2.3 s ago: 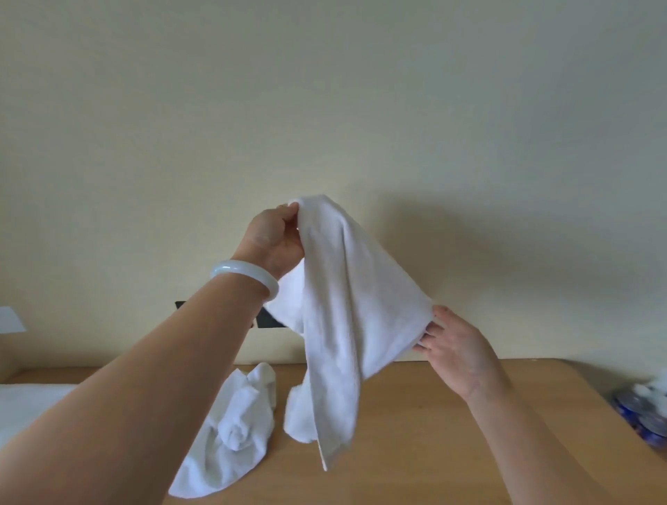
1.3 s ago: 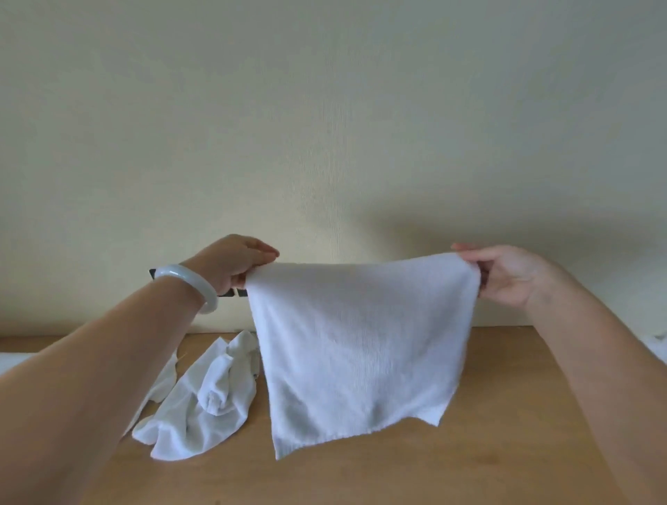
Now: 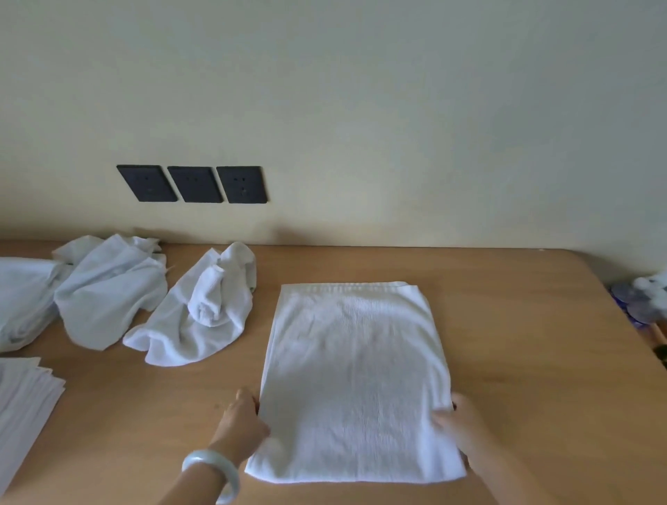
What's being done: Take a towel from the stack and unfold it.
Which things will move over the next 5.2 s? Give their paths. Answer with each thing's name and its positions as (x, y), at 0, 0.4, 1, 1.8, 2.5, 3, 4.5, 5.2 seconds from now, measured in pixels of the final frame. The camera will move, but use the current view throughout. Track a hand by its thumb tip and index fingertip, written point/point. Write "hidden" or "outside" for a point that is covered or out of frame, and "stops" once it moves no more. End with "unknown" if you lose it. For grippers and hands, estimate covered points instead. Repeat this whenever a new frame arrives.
white towel: (354, 380) (353, 398) (351, 382) (351, 380) (351, 384) (359, 351) (380, 297) (364, 378)
left hand: (263, 431)/(258, 414) (272, 404)/(260, 393) (285, 307)/(281, 312) (284, 306)/(279, 306) (282, 305)/(276, 310) (258, 272)/(247, 278) (106, 213)/(135, 190) (277, 293)/(276, 292)
right hand: (433, 420)/(431, 413) (426, 376)/(427, 379) (412, 302)/(409, 306) (408, 316)/(415, 304) (413, 311)/(418, 308) (457, 266)/(471, 268) outside/(633, 197) (429, 288)/(428, 287)

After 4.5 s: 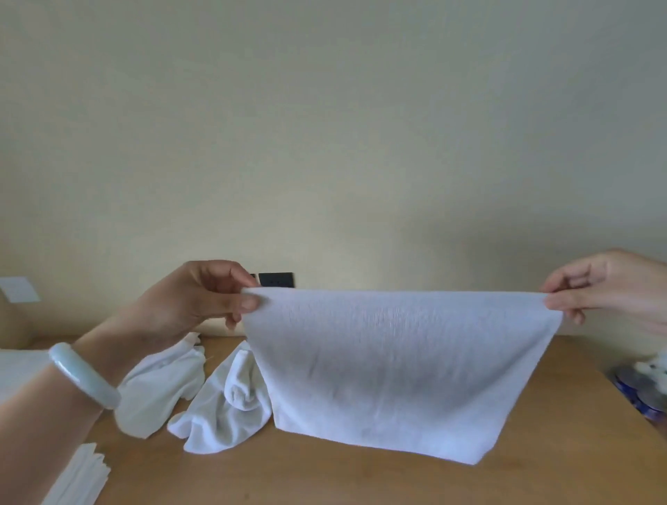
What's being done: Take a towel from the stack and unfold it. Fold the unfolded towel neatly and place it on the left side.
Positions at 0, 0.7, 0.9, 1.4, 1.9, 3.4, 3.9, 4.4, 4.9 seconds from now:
white towel: (391, 364) (385, 467) (383, 455) (383, 437) (373, 448) (372, 464) (373, 470) (385, 466) (385, 466)
left hand: (258, 319)/(254, 304) (302, 381)/(302, 379) (305, 372)/(307, 368) (298, 491)/(287, 476) outside (339, 480)/(332, 443) (414, 477)/(412, 440) (459, 469)/(452, 432) (460, 470)/(453, 431)
right hand: (548, 316)/(538, 300) (438, 374)/(437, 373) (434, 369)/(432, 367) (319, 392)/(308, 374) (302, 399)/(300, 378) (354, 483)/(370, 454) outside/(468, 495) outside outside

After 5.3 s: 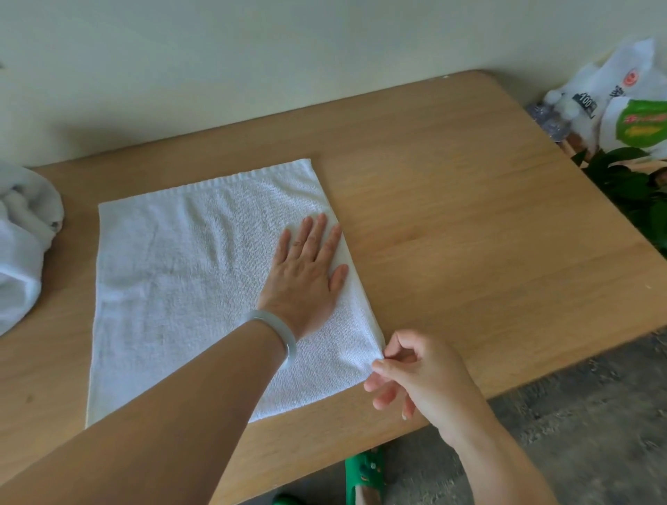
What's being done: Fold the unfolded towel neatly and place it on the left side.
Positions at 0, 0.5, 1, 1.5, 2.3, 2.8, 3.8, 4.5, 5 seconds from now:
white towel: (229, 297) (229, 298) (229, 299) (227, 303) (236, 299) (246, 287) (248, 289) (266, 275) (244, 308)
left hand: (342, 262)/(334, 219) (342, 263)/(335, 220) (343, 264)/(335, 222) (297, 250)/(290, 209) (157, 311)/(131, 286) (162, 253)/(128, 233) (141, 389)/(92, 369) (163, 300)/(133, 269) (178, 412)/(177, 363)
right hand: (379, 363)/(389, 367) (384, 350)/(384, 353) (386, 352)/(392, 371) (322, 317)/(325, 271) (281, 253)/(313, 218) (274, 197)/(306, 162) (272, 179)/(274, 167) (359, 237)/(384, 254) (367, 316)/(375, 262)

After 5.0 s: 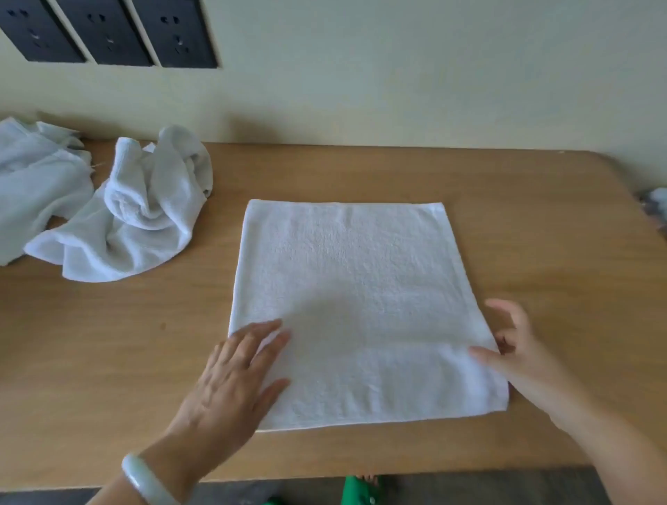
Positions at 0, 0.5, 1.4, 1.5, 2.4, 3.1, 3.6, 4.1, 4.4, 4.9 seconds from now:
left hand: (288, 378)/(286, 336) (216, 436)/(279, 386) (244, 388)/(259, 366) (248, 389)/(251, 385) (252, 255)/(254, 260) (254, 233)/(256, 247) (268, 247)/(255, 236) (270, 291)/(248, 255) (284, 280)/(268, 246) (237, 293)/(211, 269)
right hand: (465, 348)/(481, 303) (489, 407)/(470, 382) (513, 359)/(493, 335) (508, 357)/(491, 335) (454, 258)/(458, 273) (459, 247)/(469, 270) (438, 240)/(459, 237) (419, 282)/(443, 254) (401, 271)/(422, 245) (241, 265)/(240, 244)

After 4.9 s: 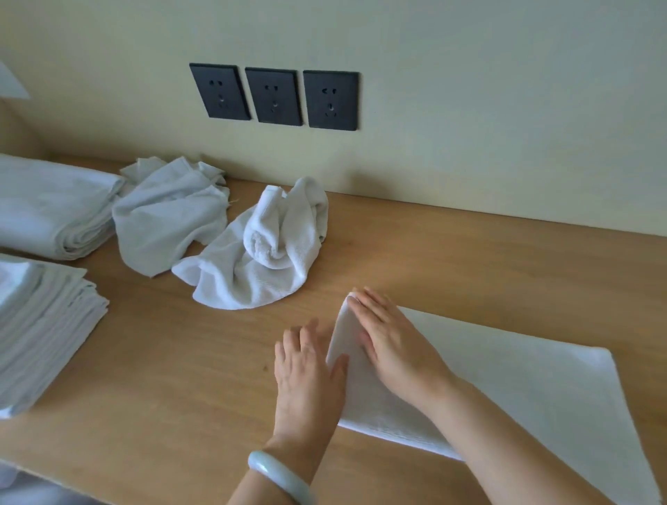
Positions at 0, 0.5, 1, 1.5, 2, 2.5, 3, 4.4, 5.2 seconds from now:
white towel: (485, 398) (478, 399) (471, 397) (479, 395) (468, 398) (457, 394) (463, 398) (471, 399) (468, 369)
left hand: (343, 351)/(321, 319) (333, 389)/(326, 389) (316, 403)/(304, 391) (374, 361)/(373, 321) (388, 373)/(374, 322) (573, 441)/(579, 396) (593, 448)/(608, 399) (374, 341)/(345, 293) (328, 304)/(338, 316)
right hand: (356, 324)/(352, 298) (331, 333)/(340, 295) (331, 335)/(337, 294) (393, 349)/(407, 320) (522, 411)/(553, 378) outside outside (578, 393)/(626, 354) (626, 346)/(620, 366)

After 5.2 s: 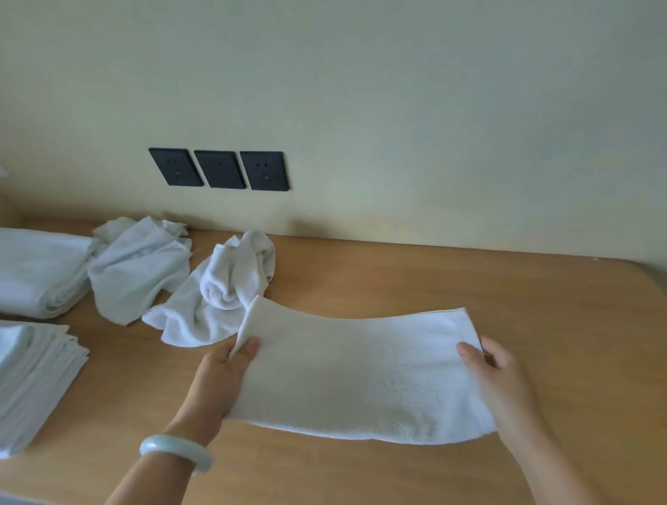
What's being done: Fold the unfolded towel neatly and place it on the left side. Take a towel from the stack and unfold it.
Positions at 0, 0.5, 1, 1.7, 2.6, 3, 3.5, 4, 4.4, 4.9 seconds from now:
white towel: (356, 375) (150, 332) outside outside outside outside outside outside stops
crumpled white towel: (221, 292) (221, 292) (221, 292) (221, 292) (221, 292) (221, 292) (221, 292) (221, 292) (222, 291) (237, 295)
left hand: (257, 338)/(267, 346) outside outside outside outside outside outside outside (116, 296)/(126, 296) (165, 276)/(164, 280)
right hand: (460, 347)/(458, 361) (234, 266)/(249, 282) outside outside outside/(18, 351) outside outside/(7, 324) outside/(44, 308) (171, 279)/(200, 264) (231, 245)/(234, 249)

